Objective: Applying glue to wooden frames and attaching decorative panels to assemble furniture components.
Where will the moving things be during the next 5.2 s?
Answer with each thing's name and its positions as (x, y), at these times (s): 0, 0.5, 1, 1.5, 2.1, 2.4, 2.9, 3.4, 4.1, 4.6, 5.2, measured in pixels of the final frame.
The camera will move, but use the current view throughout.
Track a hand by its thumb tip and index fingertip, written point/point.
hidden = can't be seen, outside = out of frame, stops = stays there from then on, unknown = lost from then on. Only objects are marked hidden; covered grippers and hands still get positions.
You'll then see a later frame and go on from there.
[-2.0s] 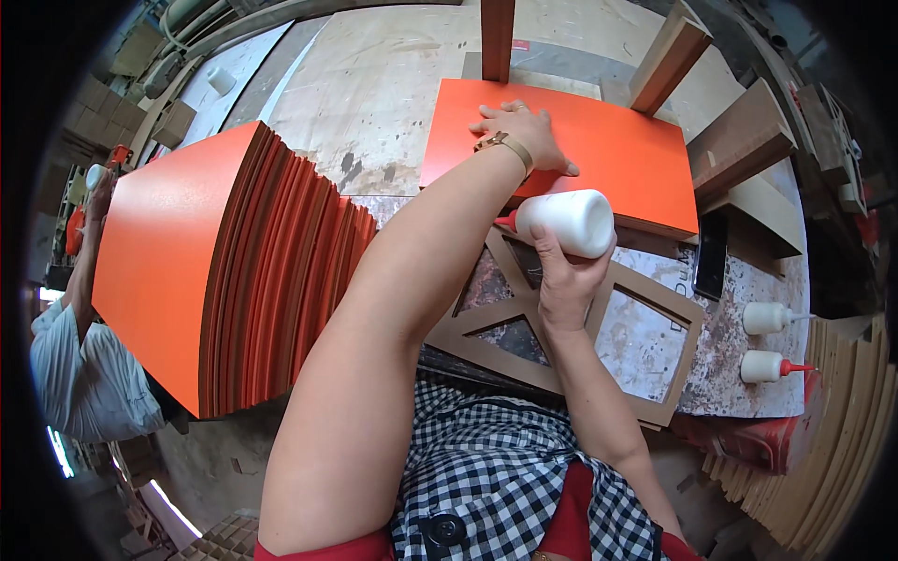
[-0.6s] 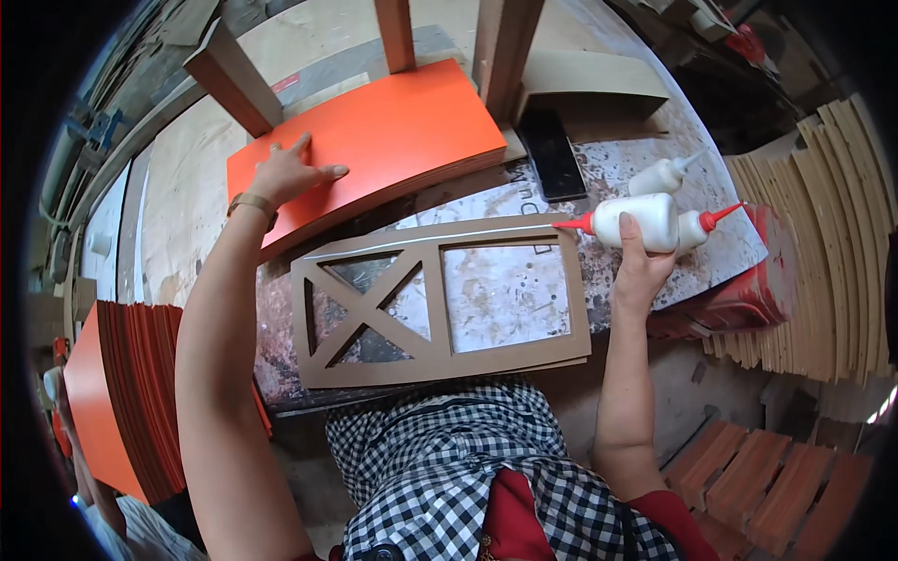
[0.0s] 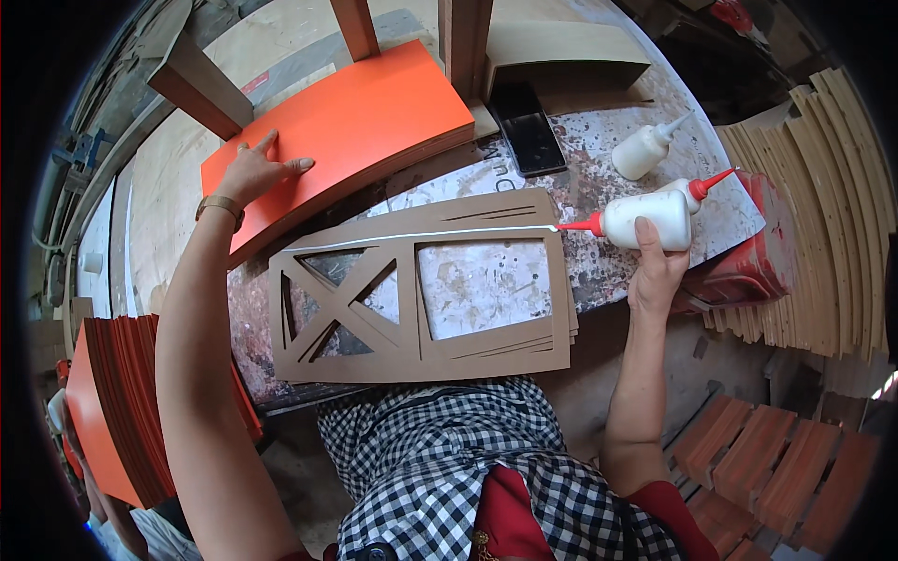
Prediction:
large white glue bottle with red nozzle: (643, 222) (647, 246) (655, 309) (642, 348) (514, 333) (407, 325) (288, 304) (277, 238) (334, 207) (436, 281) (488, 237)
right hand: (645, 222)/(664, 203) (646, 255)/(667, 227) (656, 328)/(673, 279) (642, 376)/(659, 306) (514, 370)/(525, 283) (408, 367)/(408, 271) (291, 340)/(283, 267) (273, 273)/(276, 211) (331, 238)/(339, 177) (435, 323)/(439, 232) (487, 265)/(499, 198)

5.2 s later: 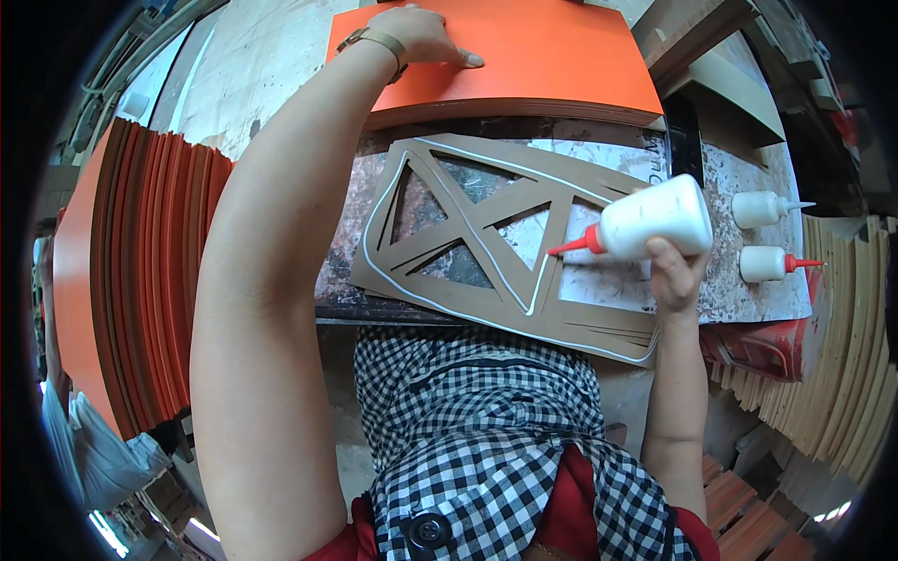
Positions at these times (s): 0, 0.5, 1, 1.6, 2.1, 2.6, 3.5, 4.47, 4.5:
large white glue bottle with red nozzle: (651, 222) (636, 152) (484, 167) (518, 112) (525, 94) (500, 94) (683, 230) (750, 271) (750, 271)
wooden frame with X-shaped brace: (547, 245) (547, 245) (547, 245) (547, 245) (547, 245) (547, 245) (547, 245) (527, 242) (528, 241)
left hand: (481, 64)/(436, 47) (479, 64)/(429, 45) (487, 63)/(446, 43) (487, 61)/(444, 43) (487, 65)/(441, 45) (487, 64)/(442, 42) (477, 67)/(435, 34) (581, 348)/(601, 331) (581, 348)/(602, 332)
right hand: (646, 247)/(669, 192) (637, 167)/(651, 132) (476, 198)/(496, 133) (539, 98)/(529, 97) (530, 88)/(542, 81) (492, 102)/(521, 76) (692, 248)/(698, 206) (737, 289)/(721, 268) (737, 293)/(721, 272)

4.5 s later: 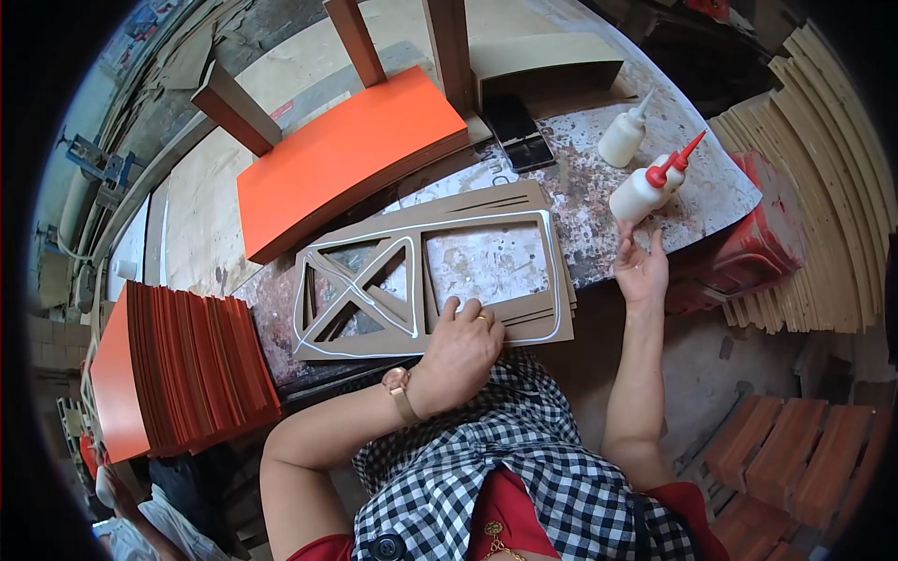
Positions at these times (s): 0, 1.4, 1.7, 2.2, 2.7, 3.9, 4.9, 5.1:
wooden frame with X-shaped brace: (418, 283) (329, 143) (339, 156) (338, 153) (347, 157) stops
left hand: (487, 349)/(496, 327) (232, 260)/(195, 268) (239, 247)/(226, 248) (250, 239)/(240, 241) (262, 237)/(251, 241) (348, 152)/(320, 134) (258, 191)/(253, 186) (248, 197)/(243, 192)
right hand: (656, 227)/(627, 218) (389, 106)/(373, 105) (392, 110)/(383, 113) (397, 123)/(400, 118) (391, 121)/(411, 98) stops

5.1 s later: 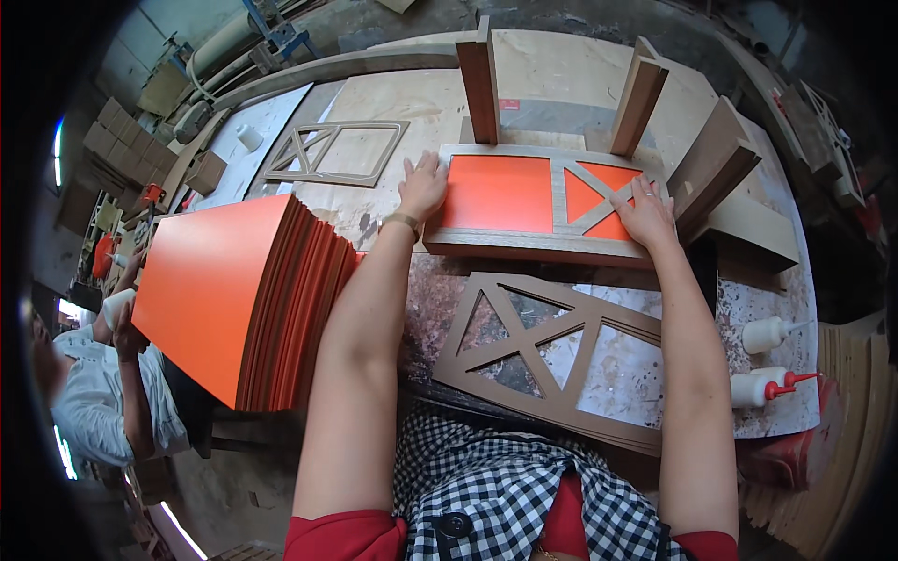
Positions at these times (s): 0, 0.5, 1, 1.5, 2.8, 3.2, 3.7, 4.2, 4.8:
left hand: (440, 169)/(434, 158) (493, 161)/(491, 149) (538, 167)/(525, 161) (521, 157)/(517, 144) (447, 307)/(447, 304) (476, 381)/(472, 372) (495, 399)/(504, 384) stops
right hand: (618, 197)/(637, 185) (563, 176)/(563, 153) (541, 176)/(557, 156) (633, 214)/(648, 194) (663, 218)/(665, 207) (744, 378)/(719, 383) (743, 418)/(726, 395) (627, 398)/(624, 372) (731, 463)/(731, 446)

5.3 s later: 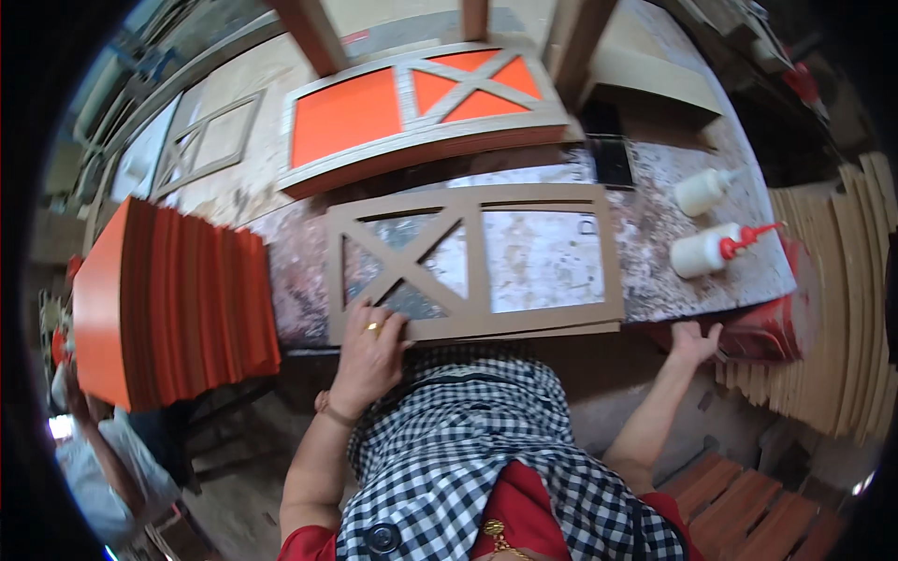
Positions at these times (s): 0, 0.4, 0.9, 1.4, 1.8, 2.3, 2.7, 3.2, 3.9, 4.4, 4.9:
large white glue bottle with red nozzle: (699, 254) (699, 254) (707, 248) (617, 211) (364, 183) (331, 186) (439, 172) (611, 178) (692, 199) (707, 277) (683, 317)
left hand: (403, 342)/(403, 320) (404, 344)/(404, 316) (352, 355)/(350, 347) (332, 318)/(325, 309) (344, 313)/(338, 301) (345, 313)/(341, 303) (342, 316)/(340, 306) (335, 316)/(335, 305) (330, 317)/(330, 306) stops
right hand: (733, 331)/(715, 313) (735, 332)/(709, 309) (708, 258)/(679, 232) (660, 214)/(645, 188) (409, 179)/(447, 154) (363, 191)/(414, 152) (468, 178)/(521, 155) (606, 188)/(643, 181) (673, 207)/(700, 200) (691, 284)/(711, 267) (680, 316)/(699, 294)

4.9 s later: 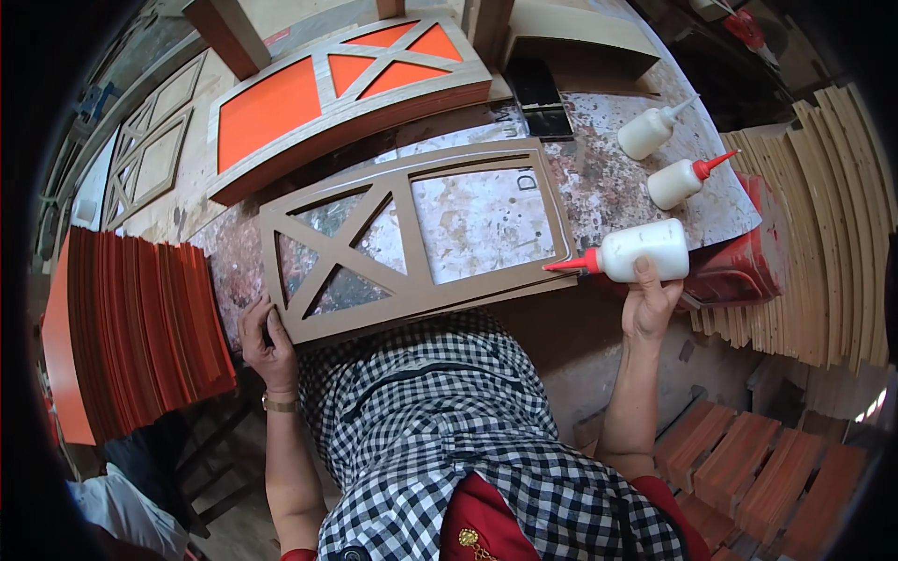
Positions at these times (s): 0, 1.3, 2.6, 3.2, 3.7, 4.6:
large white glue bottle with red nozzle: (641, 252) (318, 243) (419, 183) (487, 222) (366, 163) (403, 172)
left hand: (275, 314)/(273, 303) (310, 343)/(279, 317) (307, 343)/(279, 317) unknown
right hand: (641, 261)/(658, 237) (313, 265)/(322, 220) (411, 210)/(434, 150) (480, 255)/(506, 187) (360, 195)/(374, 134) (399, 202)/(411, 138)

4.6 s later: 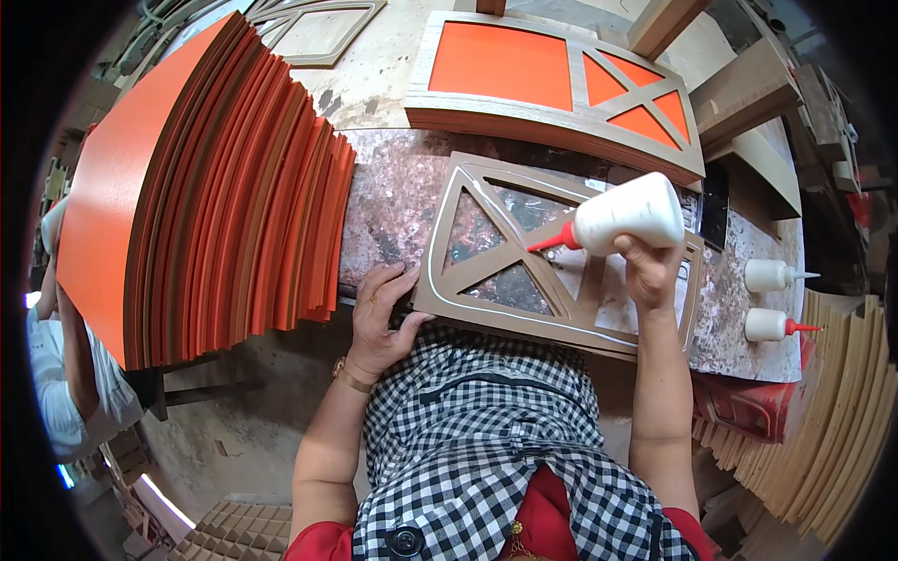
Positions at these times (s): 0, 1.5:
large white glue bottle with red nozzle: (624, 217) (680, 272)
right hand: (610, 242)/(642, 192) (676, 292)/(697, 254)

